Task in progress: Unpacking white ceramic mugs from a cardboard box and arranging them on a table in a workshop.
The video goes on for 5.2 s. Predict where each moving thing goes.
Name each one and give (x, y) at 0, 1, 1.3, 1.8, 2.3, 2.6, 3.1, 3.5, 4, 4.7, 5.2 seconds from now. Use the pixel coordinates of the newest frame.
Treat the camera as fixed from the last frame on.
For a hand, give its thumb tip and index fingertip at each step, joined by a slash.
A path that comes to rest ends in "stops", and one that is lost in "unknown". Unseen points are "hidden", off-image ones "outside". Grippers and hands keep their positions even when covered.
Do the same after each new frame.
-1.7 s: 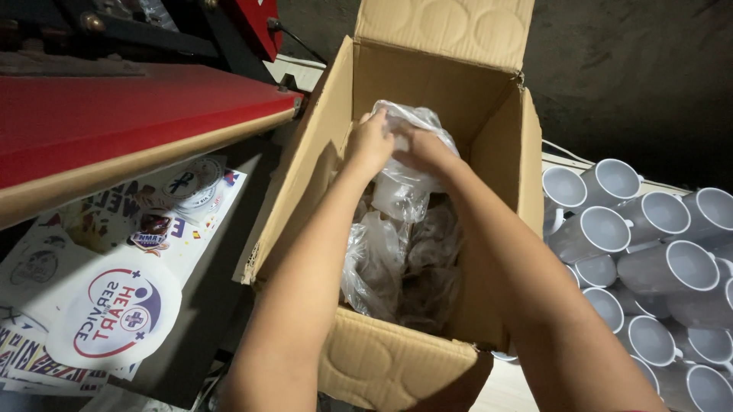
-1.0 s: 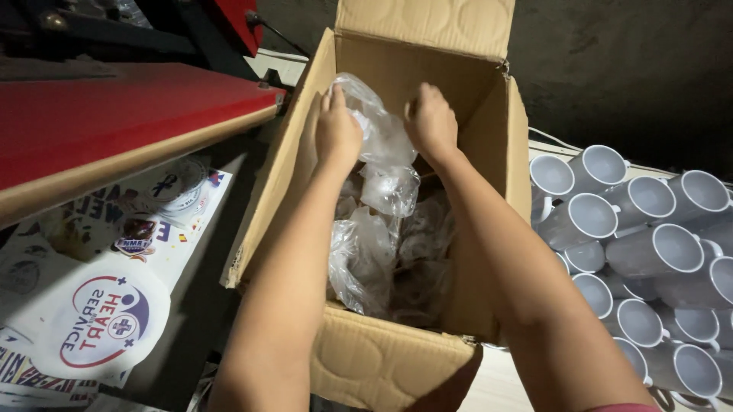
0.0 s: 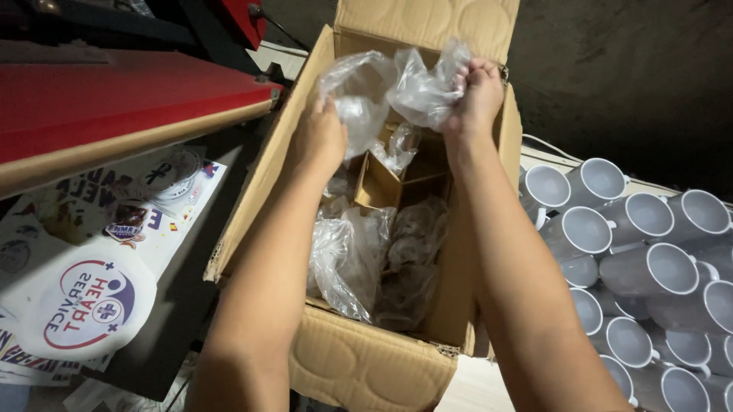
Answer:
clear plastic collecting bag: (355, 101) (403, 140) (386, 124) (421, 116) (404, 149) (412, 132) (385, 126) (375, 150) (378, 109) (379, 155) (400, 145)
crumpled clear plastic bag: (429, 86) (443, 71) (404, 111) hidden hidden hidden hidden hidden hidden hidden hidden
crumpled clear plastic bag: (341, 269) (341, 269) (341, 269) (341, 269) (341, 269) (341, 269) (341, 269) (362, 266) (393, 178) (366, 127) (401, 115)
left hand: (338, 121)/(329, 94) (368, 123)/(380, 107) (381, 123)/(394, 93) (392, 126)/(406, 89) (372, 129)/(386, 98) (366, 120)/(383, 95) (365, 106)/(375, 95) (361, 115)/(375, 97) (356, 105)/(370, 83) (366, 102)/(368, 105) (373, 103)/(386, 65)
right hand: (470, 62)/(471, 58) (443, 73)/(435, 61) (401, 115)/(388, 113) (398, 119)/(387, 115) (381, 165)/(375, 134) (384, 144)/(387, 117) (371, 177)/(379, 176) (351, 235)/(345, 222) (408, 100)/(409, 103) (365, 153)/(367, 78) (411, 96)/(400, 90)

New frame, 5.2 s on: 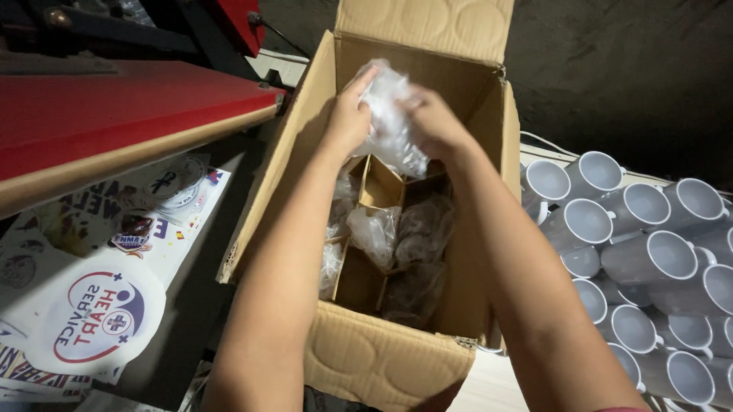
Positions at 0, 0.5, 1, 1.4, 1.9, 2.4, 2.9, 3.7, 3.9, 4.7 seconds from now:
clear plastic collecting bag: (392, 143) (439, 107) (402, 122) (367, 127) (374, 126) (376, 104) (390, 158) (391, 152) (396, 158) (427, 122)
crumpled clear plastic bag: (374, 233) (374, 233) (374, 233) (374, 233) (376, 231) (412, 147) (397, 101) (378, 87) (386, 95) hidden
left hand: (364, 103)/(375, 66) (415, 116)/(440, 101) (367, 103)/(372, 88) (345, 95)/(348, 74) (339, 103)/(347, 74) (337, 106)/(343, 79) (394, 120)/(383, 117) (378, 119)/(367, 118) (397, 111)/(371, 103) (402, 121)/(423, 106)
right hand: (400, 95)/(389, 90) (406, 111)/(403, 109) (375, 139)/(375, 120) (353, 195)/(357, 200) (365, 225)/(381, 213) (420, 112)/(408, 104) (414, 88)/(404, 84) (385, 108)/(379, 95) (396, 90)/(386, 94) (412, 100)/(400, 101)

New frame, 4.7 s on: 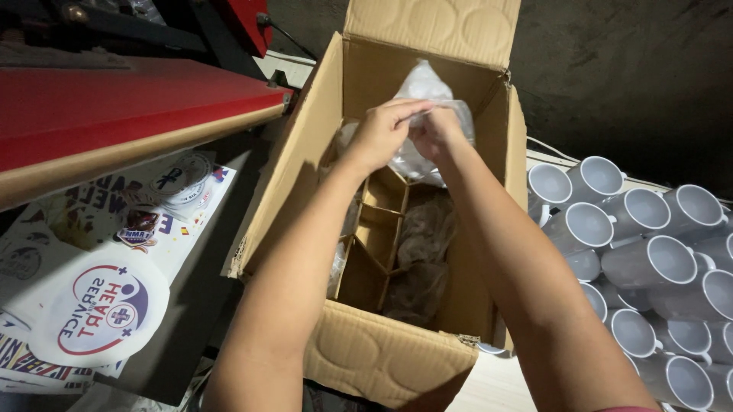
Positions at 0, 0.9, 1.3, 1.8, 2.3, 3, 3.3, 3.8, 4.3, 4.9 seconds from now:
clear plastic collecting bag: (433, 124) (396, 137) (380, 132) (378, 128) (375, 120) (374, 163) (372, 167) (389, 171) (383, 139) (412, 121)
crumpled clear plastic bag: (344, 215) (344, 215) (344, 220) (344, 224) (430, 156) (387, 94) (364, 90) (434, 92) (401, 117) hidden
left hand: (409, 123)/(430, 108) (363, 82)/(366, 85) (358, 80)/(363, 81) (351, 84)/(356, 81) (341, 85)/(350, 71) (362, 92)/(364, 104) (369, 87)/(362, 96) (374, 114)/(381, 115) (390, 119)/(402, 120) (368, 93)/(377, 87)
right hand: (418, 102)/(406, 103) (371, 118)/(387, 114) (345, 226)/(350, 224) (338, 221)/(334, 209) (428, 95)/(417, 98) (397, 97)/(390, 78) (362, 137)/(361, 79) (446, 78)/(427, 76) (401, 112)/(392, 105) (374, 135)/(387, 103)

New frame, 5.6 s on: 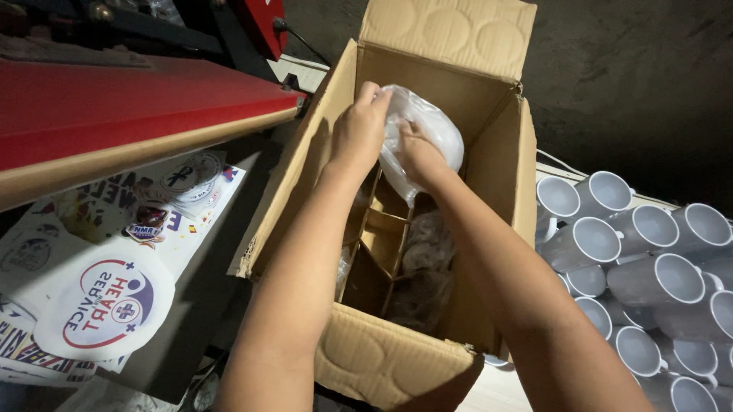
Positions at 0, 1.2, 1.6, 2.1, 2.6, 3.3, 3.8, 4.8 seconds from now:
clear plastic collecting bag: (421, 137) (387, 118) (384, 132) (391, 116) (390, 149) (398, 154) (398, 170) (395, 103)
crumpled clear plastic bag: (342, 272) (342, 272) (342, 272) (362, 221) (418, 85) (438, 78) hidden hidden
left hand: (385, 105)/(388, 98) (350, 104)/(356, 62) (350, 103)/(359, 68) (357, 104)/(367, 71) (382, 90)/(379, 81) (380, 119)/(393, 82) (401, 136)/(429, 117) (351, 94)/(358, 64)
right hand: (405, 138)/(405, 124) (364, 165)/(369, 161) (346, 268)/(342, 260) (359, 172)/(355, 158) (447, 76)/(434, 72) (445, 97)/(455, 74) (388, 167)/(388, 164) (354, 182)/(355, 178)

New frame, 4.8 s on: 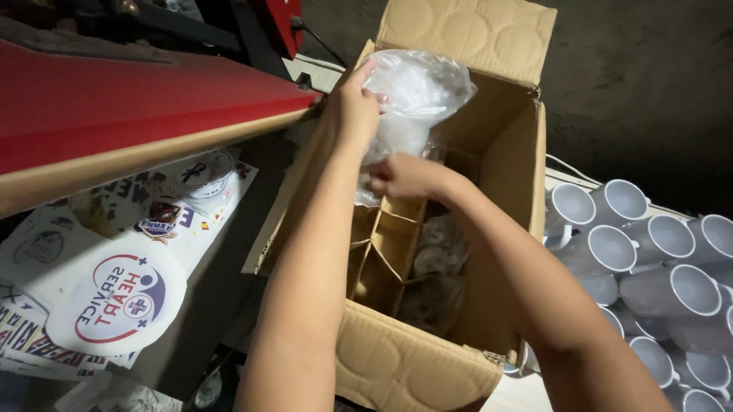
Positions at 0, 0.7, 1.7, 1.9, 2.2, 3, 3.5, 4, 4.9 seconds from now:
clear plastic collecting bag: (412, 101) (411, 116) (419, 77) (413, 59) (412, 130) (406, 154) (414, 134) (423, 148) (400, 133)
crumpled clear plastic bag: (366, 192) (364, 197) (395, 159) (443, 131) (472, 84) (417, 113) hidden hidden hidden
left hand: (369, 91)/(376, 60) (374, 98)/(384, 70) (378, 100)/(386, 67) (375, 99)/(384, 65) (386, 110)/(402, 69) (408, 116)/(423, 93) (437, 122)/(449, 102) (405, 114)/(425, 100) (373, 103)/(385, 81)
right hand: (369, 179)/(370, 175) (365, 222)/(351, 205) (402, 137)/(401, 129) (459, 104)/(454, 92) (519, 64)/(485, 60) (427, 95)/(404, 99) (423, 116)/(418, 113) (402, 152)/(399, 130) (432, 151)/(439, 146)

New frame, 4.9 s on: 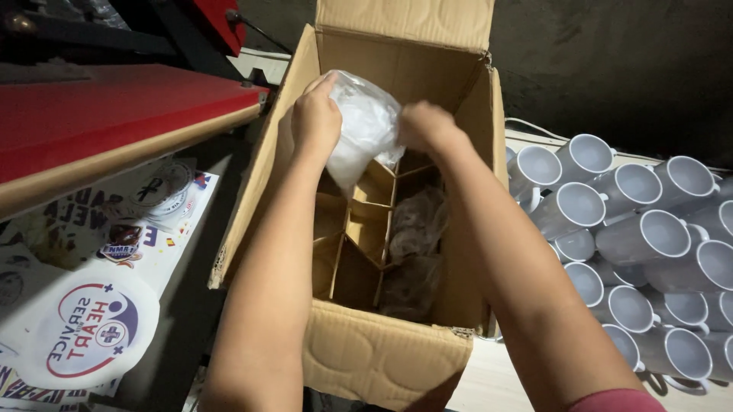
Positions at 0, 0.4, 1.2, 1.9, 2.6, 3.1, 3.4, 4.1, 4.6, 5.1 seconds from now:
clear plastic collecting bag: (361, 126) (348, 119) (348, 128) (353, 123) (361, 151) (389, 139) (383, 146) (356, 134) (351, 126) (356, 130)
crumpled clear plastic bag: (417, 227) (417, 227) (417, 227) (394, 155) (382, 91) hidden hidden hidden hidden hidden
left hand: (328, 100)/(336, 75) (316, 95)/(322, 68) (317, 89)/(319, 72) (335, 94)/(337, 92) (353, 111)/(356, 93) (379, 121)/(396, 85) (380, 119)/(398, 88) (332, 97)/(330, 64) (316, 87)/(310, 62) (327, 91)/(324, 67)
right hand: (399, 139)/(405, 133) (374, 157)/(374, 161) (413, 211)/(411, 197) (383, 101)/(392, 119) (389, 77)/(387, 60) (377, 128)/(372, 126) (368, 126)/(361, 122) (378, 94)/(376, 92) (389, 166)/(389, 155) (387, 140)/(383, 131)

